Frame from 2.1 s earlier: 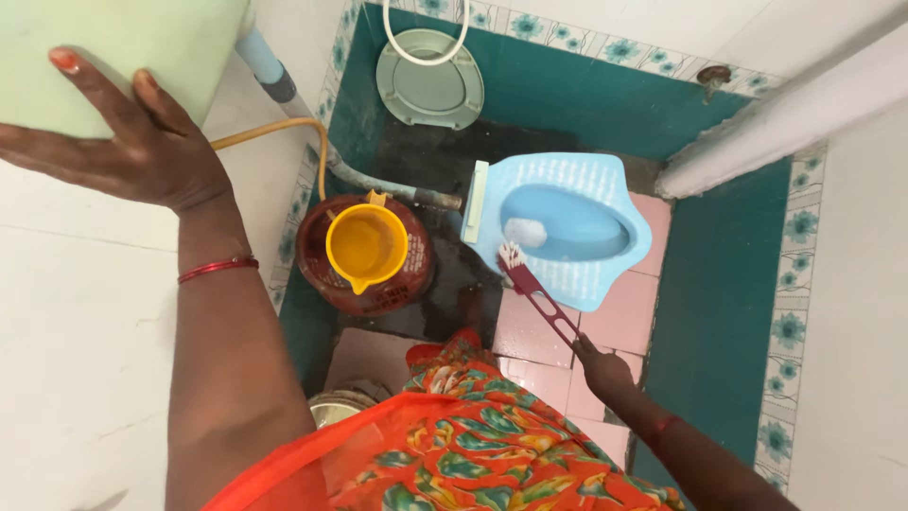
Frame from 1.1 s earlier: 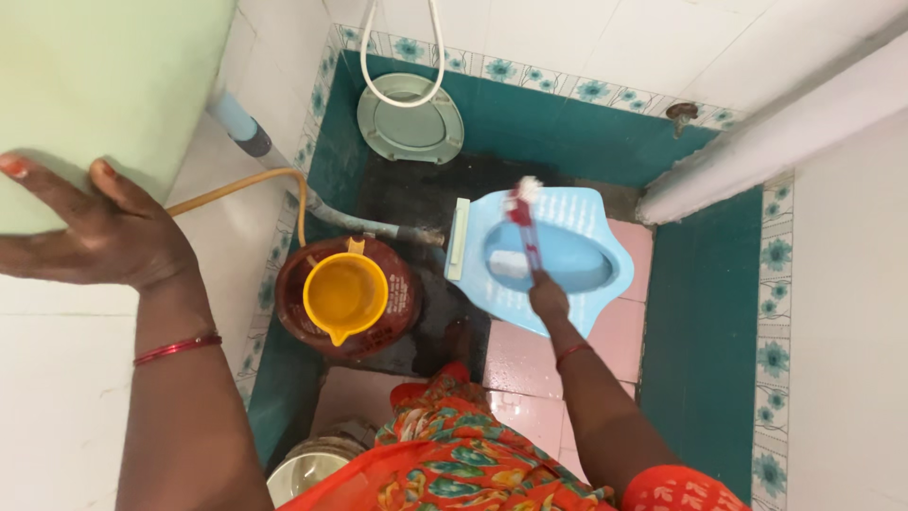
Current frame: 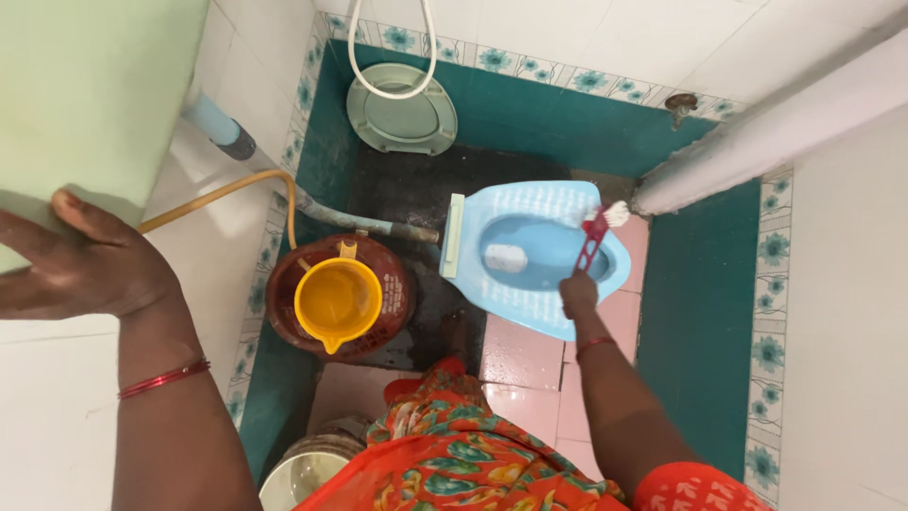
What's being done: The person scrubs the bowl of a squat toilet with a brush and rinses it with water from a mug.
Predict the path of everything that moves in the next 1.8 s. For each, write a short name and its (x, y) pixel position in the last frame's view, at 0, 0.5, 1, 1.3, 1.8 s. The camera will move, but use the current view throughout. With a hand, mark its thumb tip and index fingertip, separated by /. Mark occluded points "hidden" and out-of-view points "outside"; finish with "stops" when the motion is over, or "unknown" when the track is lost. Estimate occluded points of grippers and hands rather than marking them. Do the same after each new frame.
maroon toilet brush with white bristles: (590, 247) (525, 224) (588, 293) (504, 308) (612, 310)
left hand: (66, 216)/outside (61, 215)/(79, 232) (50, 204)/(67, 232) (43, 201)/(72, 218) (54, 181)/(49, 193)
right hand: (568, 279)/(572, 276) (532, 269)/(528, 258) (567, 331)/(574, 326) (529, 356)/(522, 345) (629, 347)/(630, 344)

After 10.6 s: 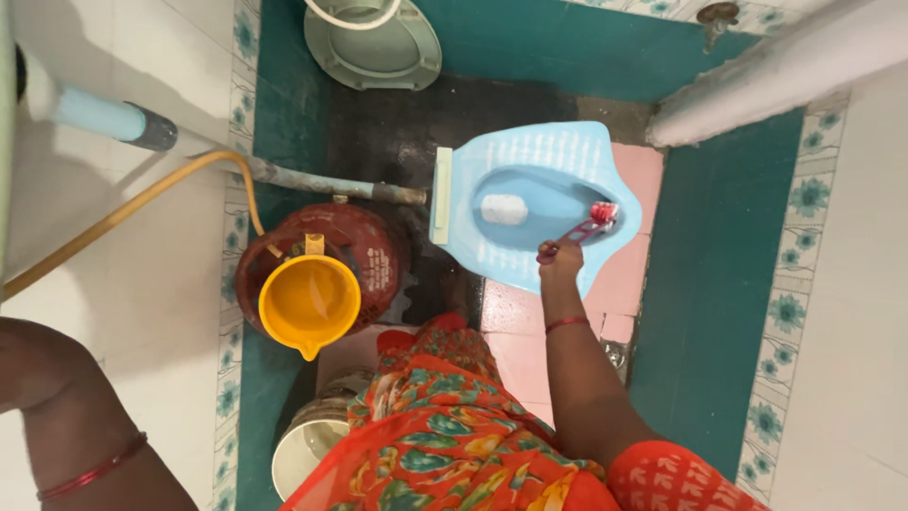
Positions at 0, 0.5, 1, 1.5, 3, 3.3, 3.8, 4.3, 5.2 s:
maroon toilet brush with white bristles: (579, 233) (500, 254) (503, 269) (492, 262) (557, 212) (483, 214) (606, 248) (602, 302) (509, 337)
right hand: (554, 231)/(561, 230) (528, 306)/(514, 278) (529, 334)/(517, 304) (530, 326)/(519, 300) (541, 268)/(548, 248) (502, 267)/(497, 249) (587, 291)/(593, 274) (609, 351)/(609, 342) (549, 386)/(538, 366)

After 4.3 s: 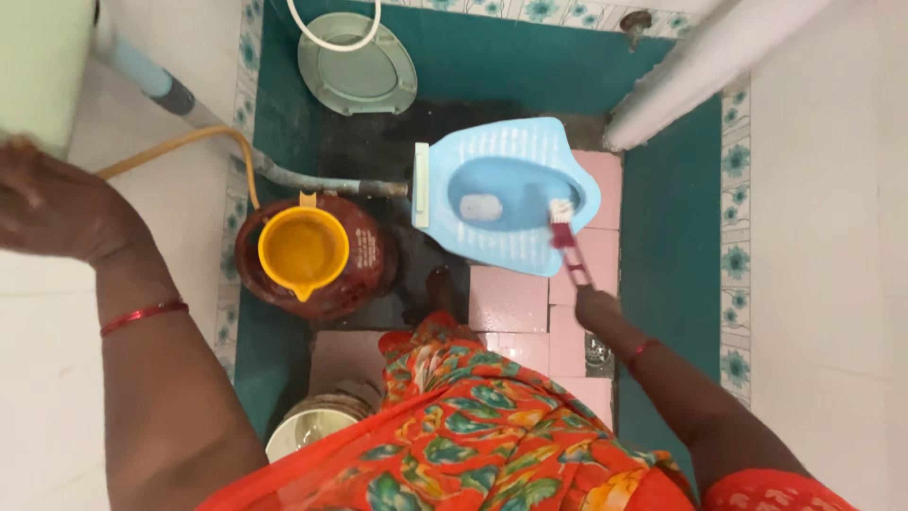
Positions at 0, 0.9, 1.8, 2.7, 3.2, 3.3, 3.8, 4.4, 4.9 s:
maroon toilet brush with white bristles: (572, 255) (493, 292) (480, 265) (478, 261) (549, 191) (543, 197) (499, 183) (457, 182) (488, 189)
yellow plastic mug: (304, 248) (304, 248) (304, 248) (310, 257) (308, 257) (308, 256) (309, 256) (314, 244) (432, 206)
left hand: (31, 163)/(21, 160) (346, 348)/(343, 320) (339, 309)/(329, 279) (327, 298)/(331, 296) (329, 294)/(331, 294) (330, 292)/(333, 293) (331, 294)/(333, 294) (338, 283)/(339, 284) (450, 212)/(451, 210)
right hand: (583, 298)/(583, 293) (533, 335)/(522, 320) (528, 306)/(512, 291) (540, 308)/(515, 288) (535, 230)/(539, 218) (526, 235)/(531, 227) (514, 233)/(510, 215) (487, 231)/(478, 215) (493, 206)/(490, 199)

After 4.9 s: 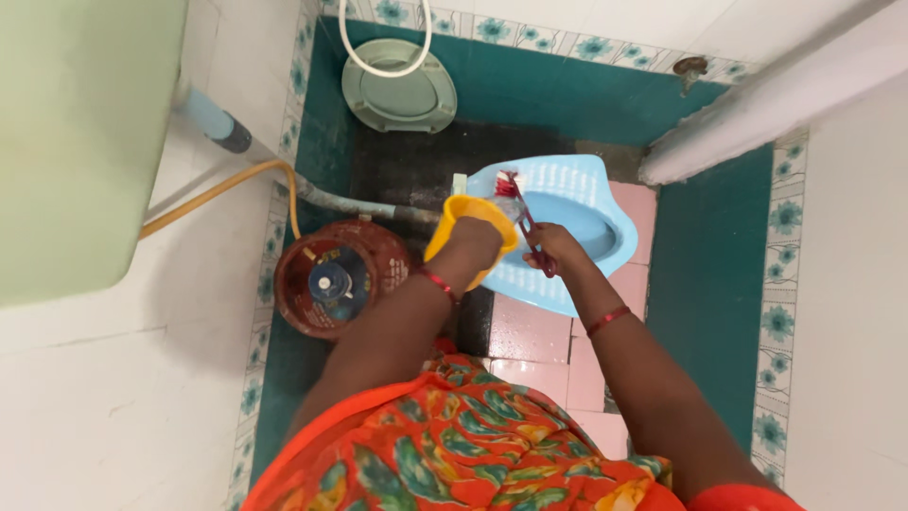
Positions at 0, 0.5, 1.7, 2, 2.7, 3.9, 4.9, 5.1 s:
maroon toilet brush with white bristles: (526, 221) (504, 237) (593, 233) (506, 230) (534, 229) (559, 208) (616, 296) (520, 302)
yellow plastic mug: (471, 238) (432, 224) (344, 270) (345, 271) (344, 264) (336, 271) stops
left hand: (488, 245)/(489, 243) (436, 258)/(440, 255) (382, 287)/(375, 287) (389, 281)/(378, 279) (390, 275)/(381, 280) (378, 285)/(366, 288) stops
right hand: (530, 240)/(527, 231) (540, 287)/(530, 265) (576, 271)/(578, 265) (521, 281)/(515, 266) (539, 283)/(537, 261) (562, 257)/(561, 243) (623, 341)/(621, 332) (562, 361)/(551, 340)

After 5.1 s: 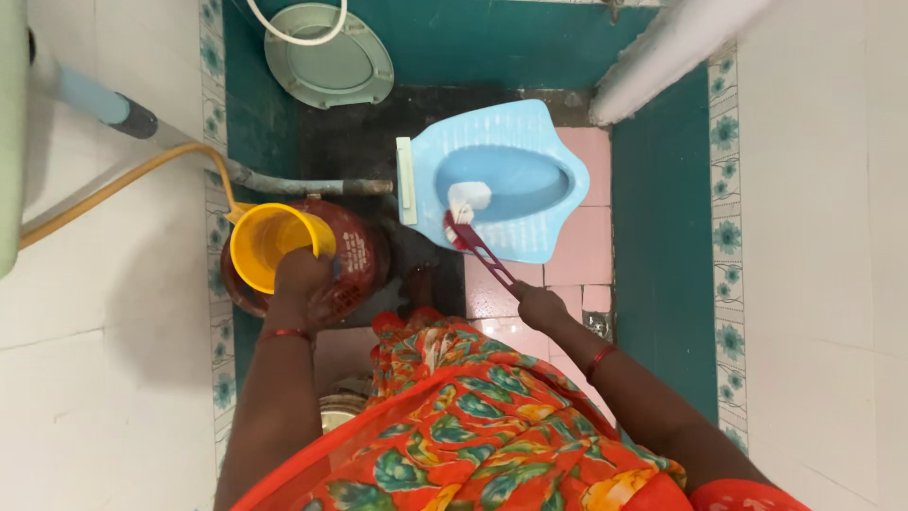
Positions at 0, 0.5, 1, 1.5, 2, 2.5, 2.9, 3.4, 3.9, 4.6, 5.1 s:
maroon toilet brush with white bristles: (482, 253) (562, 251) (566, 262) (559, 284) (540, 233) (507, 258) (497, 256) (468, 243) (463, 198) (504, 164) (436, 174)
right hand: (531, 303)/(518, 285) (583, 299)/(580, 286) (598, 314)/(588, 297) (601, 345)/(590, 321) (556, 269)/(561, 265) (559, 304)/(549, 289) (551, 296)/(535, 280) (524, 284)/(506, 269) (511, 242)/(497, 228) (514, 211)/(512, 202) (467, 226)/(460, 210)

